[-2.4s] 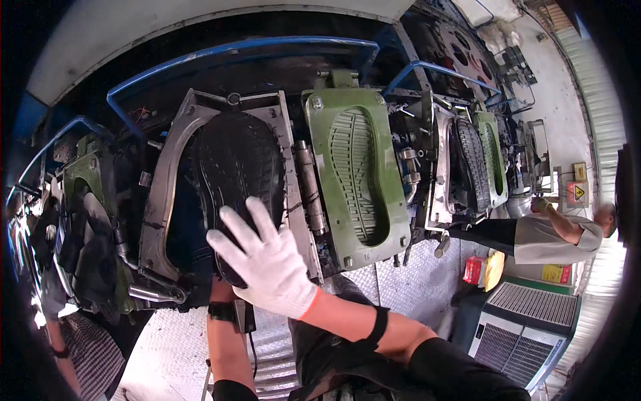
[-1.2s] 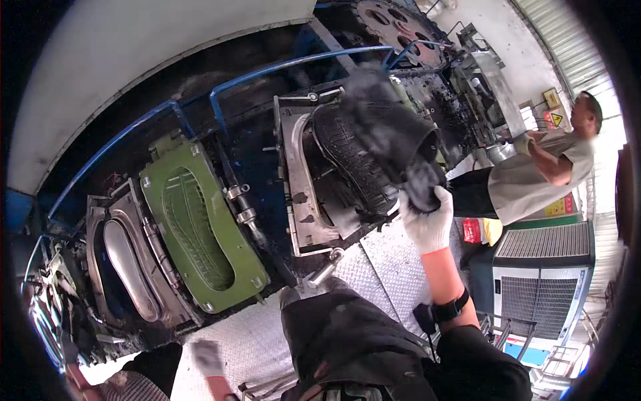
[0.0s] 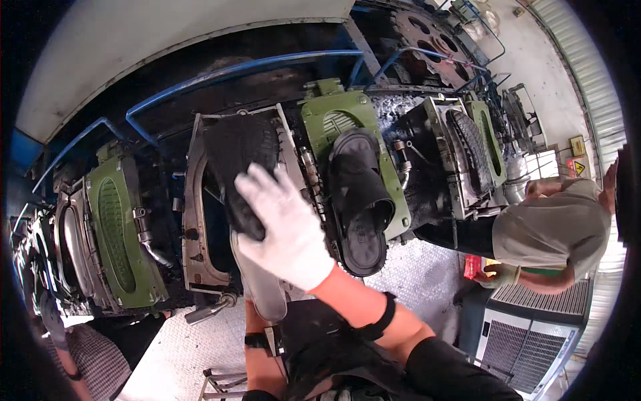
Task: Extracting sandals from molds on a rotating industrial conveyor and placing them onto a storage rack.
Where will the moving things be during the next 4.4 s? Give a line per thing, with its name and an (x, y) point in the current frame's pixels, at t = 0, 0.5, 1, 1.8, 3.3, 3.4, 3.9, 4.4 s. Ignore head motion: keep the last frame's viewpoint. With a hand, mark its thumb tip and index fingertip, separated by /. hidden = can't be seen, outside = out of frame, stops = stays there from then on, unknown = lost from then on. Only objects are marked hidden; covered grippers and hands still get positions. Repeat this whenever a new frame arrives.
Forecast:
black sandal: (361, 200) (361, 200) (381, 189) outside hidden hidden hidden hidden
black sandal: (243, 170) (419, 190) (441, 202) hidden hidden hidden hidden hidden
black sandal: hidden hidden hidden hidden (488, 153) (490, 150) (490, 143) (527, 117)
silver shoe last: (256, 266) (252, 219) (257, 222) (257, 222) hidden hidden hidden hidden
left hand: (252, 269)/(263, 261) (255, 247)/(261, 235) (400, 212)/(377, 214) outside (429, 242)/(424, 236) (443, 211)/(435, 205) (429, 194)/(429, 189) (419, 214)/(419, 211)
right hand: (246, 233)/(240, 174) (432, 243)/(422, 217) (412, 229)/(410, 211) (422, 334)/(398, 333) (497, 197)/(502, 175) (485, 200)/(491, 171) (475, 195)/(483, 164) (529, 142)/(521, 133)

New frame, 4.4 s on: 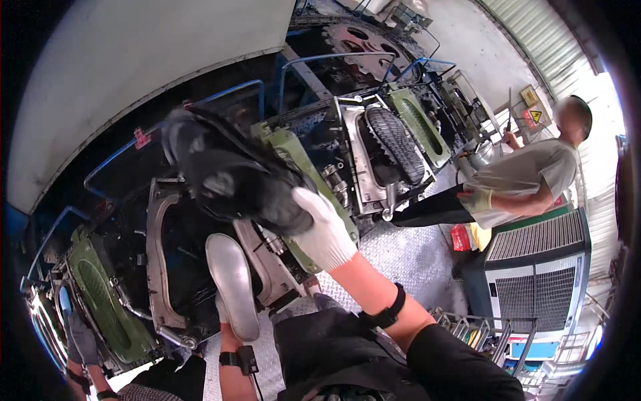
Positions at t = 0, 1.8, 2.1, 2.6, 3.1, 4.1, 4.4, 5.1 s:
black sandal: (235, 175) (461, 120) (461, 120) (458, 117) (478, 224) hidden hidden hidden
black sandal: (395, 143) (390, 120) (439, 114) (430, 135) (445, 199) hidden hidden hidden
silver shoe last: (232, 284) (336, 187) (336, 187) (336, 187) hidden hidden hidden hidden
silver shoe last: hidden (368, 203) (348, 189) (406, 156) stops
left hand: (222, 305)/(232, 297) (370, 220)/(364, 214) (360, 217)/(352, 208) (444, 159)/(433, 155) (449, 218)/(433, 224) (450, 297)/(438, 298) (449, 189)/(444, 187) (433, 166)/(424, 167)
right hand: (298, 198)/(283, 185) (404, 144)/(403, 120) (468, 139)/(453, 130) (438, 177)/(434, 173) (449, 210)/(434, 212) (462, 226)/(449, 228) (482, 162)/(478, 159) (479, 142)/(474, 140)

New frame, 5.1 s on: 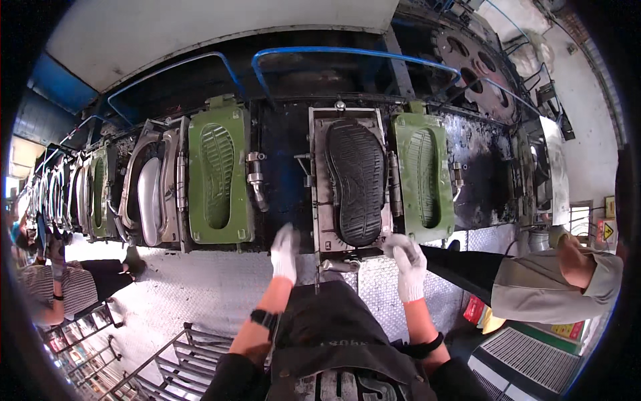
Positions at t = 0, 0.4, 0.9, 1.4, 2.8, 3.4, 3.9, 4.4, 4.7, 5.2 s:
black sandal: (356, 182) (356, 182) (345, 179) (348, 171) (519, 180) (523, 194) stops
hinged metal mold frame: (319, 182) (305, 185) (284, 169) (284, 169) (284, 169) (284, 169) (284, 169) hidden hidden hidden
left hand: (287, 232)/(288, 225) (264, 266)/(276, 263) (326, 218)/(328, 206) (312, 216)/(319, 206) (286, 227)/(292, 218) (436, 236)/(442, 238) (416, 239)/(418, 233) (469, 208)/(464, 200) (465, 208)/(464, 201) (460, 209)/(459, 203)
right hand: (396, 249)/(394, 237) (372, 229)/(376, 210) (339, 239)/(344, 205) (334, 234)/(337, 197) (533, 220)/(524, 209) (516, 231)/(506, 227) (517, 218)/(519, 208) (495, 213)/(503, 190) (492, 207)/(502, 183) (493, 198)/(502, 174)

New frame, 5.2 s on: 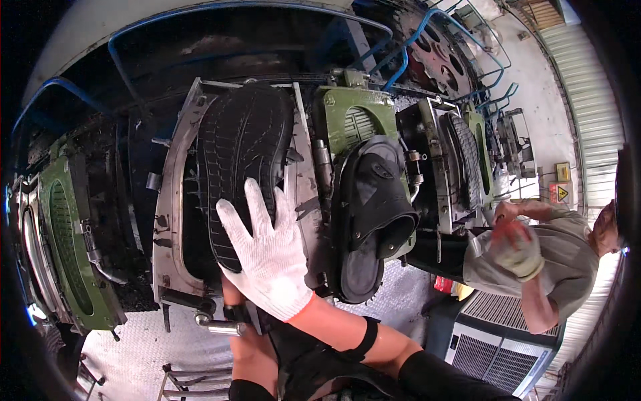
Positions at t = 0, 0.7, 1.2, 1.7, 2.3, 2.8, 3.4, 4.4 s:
black sandal: (374, 216) (374, 216) (374, 216) (388, 203) hidden hidden hidden hidden
black sandal: (243, 170) (419, 116) (422, 213) (429, 192) hidden hidden hidden hidden
silver shoe last: hidden (259, 232) (268, 223) stops
hinged metal mold frame: (438, 165) (438, 165) (438, 165) (438, 165) (438, 165) (438, 165) (440, 187) (444, 161)
left hand: (240, 257)/(247, 243) (227, 271)/(241, 259) (235, 296)/(239, 285) (401, 227)/(384, 231) unknown
right hand: (230, 260)/(223, 202) (461, 191)/(469, 179) (415, 274)/(413, 251) (397, 280)/(385, 268) (410, 359)/(390, 362) (426, 371)/(410, 373) (497, 265)/(493, 262) (467, 229)/(476, 197)

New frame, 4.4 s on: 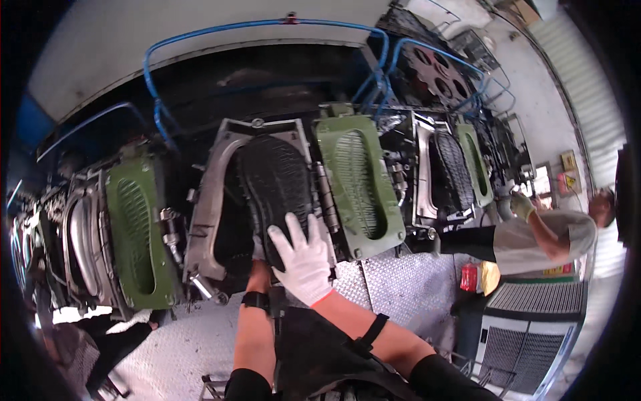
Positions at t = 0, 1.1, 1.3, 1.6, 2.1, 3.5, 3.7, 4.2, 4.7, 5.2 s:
black sandal: (277, 195) (402, 112) (459, 153) (479, 178) (476, 181) (476, 181) (476, 181) (471, 179) (525, 341) (543, 327)
black sandal: (453, 170) (453, 170) (453, 170) (453, 170) (455, 172) (507, 173) (501, 178) (504, 192) (573, 330) (562, 316)
silver shoe last: hidden (244, 216) (262, 202) (253, 200) (253, 200) (253, 200) (253, 200) (253, 200) hidden hidden
silver shoe last: hidden hidden hidden hidden hidden (413, 184) (434, 175) (488, 194) stops
left hand: (260, 235)/(269, 226) (235, 259)/(234, 250) (248, 244)/(241, 235) (287, 313)/(295, 306) (419, 208)/(418, 201) (404, 220)/(395, 212) (418, 207)/(411, 201) (483, 181)/(478, 182) (533, 331)/(529, 336) (550, 326)/(549, 324)
right hand: (278, 268)/(273, 230) (444, 167)/(435, 154) (479, 196)/(471, 188) (486, 200)/(481, 194) (471, 217)/(476, 197) (504, 204)/(496, 195) (492, 211)/(488, 201) (485, 212)/(477, 205) (500, 259)/(488, 266) (498, 278)/(488, 287)

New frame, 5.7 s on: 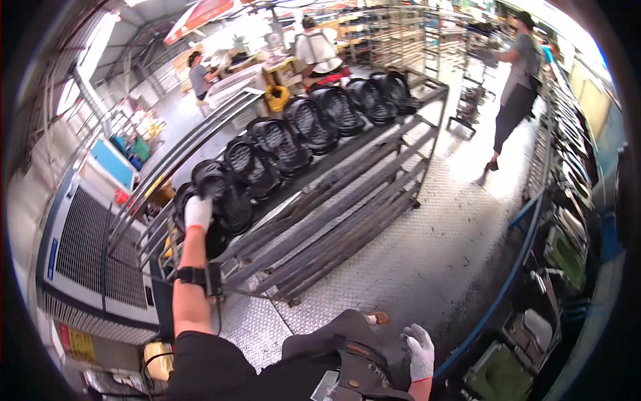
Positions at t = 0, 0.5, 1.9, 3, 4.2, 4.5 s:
left hand: (205, 197)/(202, 206) (370, 284)/(374, 283) outside outside outside outside
right hand: (410, 339)/(415, 326) (394, 358)/(406, 343) outside outside outside outside

